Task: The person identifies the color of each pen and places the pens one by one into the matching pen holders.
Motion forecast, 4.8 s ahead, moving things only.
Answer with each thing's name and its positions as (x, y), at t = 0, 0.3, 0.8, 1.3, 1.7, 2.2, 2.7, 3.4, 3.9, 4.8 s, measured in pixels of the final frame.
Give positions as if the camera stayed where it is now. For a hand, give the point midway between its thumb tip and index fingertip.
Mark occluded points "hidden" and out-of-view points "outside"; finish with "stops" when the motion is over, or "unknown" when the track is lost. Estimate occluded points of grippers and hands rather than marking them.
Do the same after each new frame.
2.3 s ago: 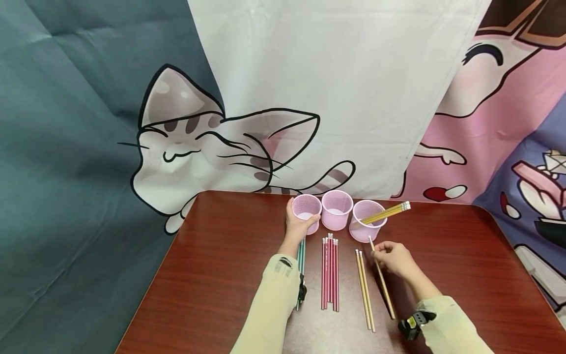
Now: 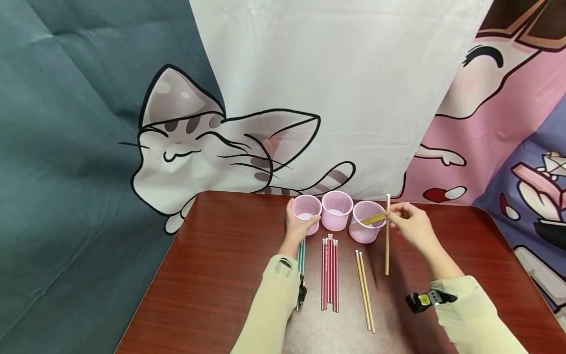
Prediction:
yellow pencil: (387, 235) (389, 226) (392, 214) (398, 206) (401, 203) (402, 202) (401, 205) (391, 213) (388, 216) (387, 216)
right hand: (388, 213) (390, 204) (397, 194) (406, 189) (411, 188) (412, 189) (414, 191) (405, 209) (397, 217) (395, 218)

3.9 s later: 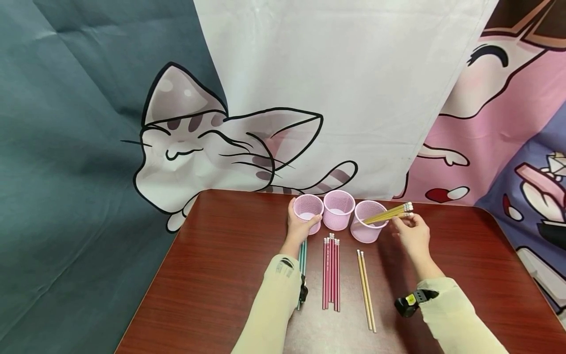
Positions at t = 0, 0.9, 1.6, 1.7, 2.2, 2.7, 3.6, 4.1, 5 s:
yellow pencil: (369, 290) (369, 290) (369, 290) (369, 290) (369, 290) (369, 290) (374, 290) (381, 286) (388, 256)
right hand: (399, 217) (398, 218) (391, 232) (384, 240) (371, 265) (370, 268) (372, 269) (378, 264) (390, 230)

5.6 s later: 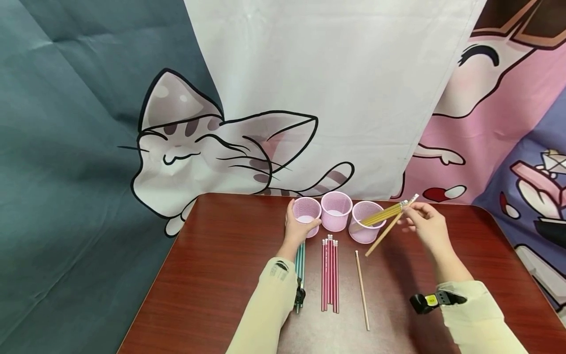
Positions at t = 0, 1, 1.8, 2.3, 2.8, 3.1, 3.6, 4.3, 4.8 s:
yellow pencil: (392, 225) (409, 207) (391, 218) (389, 218) (388, 217) (388, 217) (387, 217) hidden hidden
right hand: (405, 208) (429, 203) (402, 215) (399, 216) (397, 216) (396, 216) (395, 217) (387, 238) (365, 264)

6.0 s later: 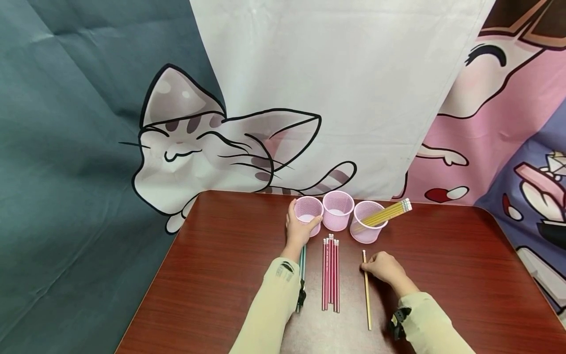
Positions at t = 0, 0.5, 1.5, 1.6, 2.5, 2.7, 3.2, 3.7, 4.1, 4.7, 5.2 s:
yellow pencil: (367, 289) (367, 289) (372, 264) (372, 261) (386, 219) (388, 215) (397, 201) (390, 209) (389, 213) stops
right hand: (367, 272) (366, 270) (374, 241) (375, 238) (401, 195) (405, 193) (417, 188) (407, 201) (407, 208) stops

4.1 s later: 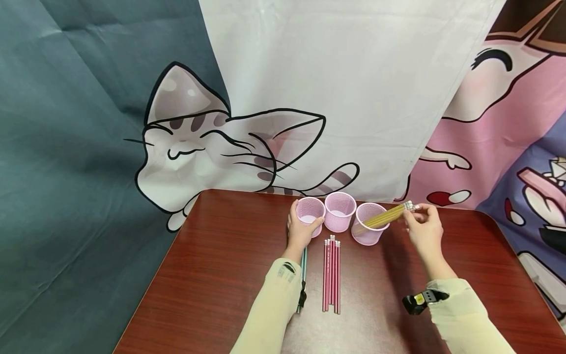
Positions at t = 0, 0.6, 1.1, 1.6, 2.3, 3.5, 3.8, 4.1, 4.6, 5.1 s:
right hand: (410, 210) (409, 213) (410, 214) (408, 217) (376, 236) (344, 263) (345, 264) (346, 266) (347, 266) (349, 260)

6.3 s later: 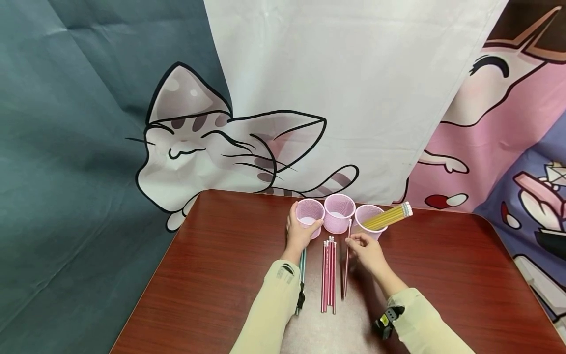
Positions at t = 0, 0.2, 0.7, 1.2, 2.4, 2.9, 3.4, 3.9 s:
red pencil: (347, 260) (347, 253) (357, 227) (363, 193) (352, 203) (341, 201) stops
right hand: (348, 241) (349, 237) (358, 210) (370, 183) (358, 195) (356, 196) (346, 218) (341, 259)

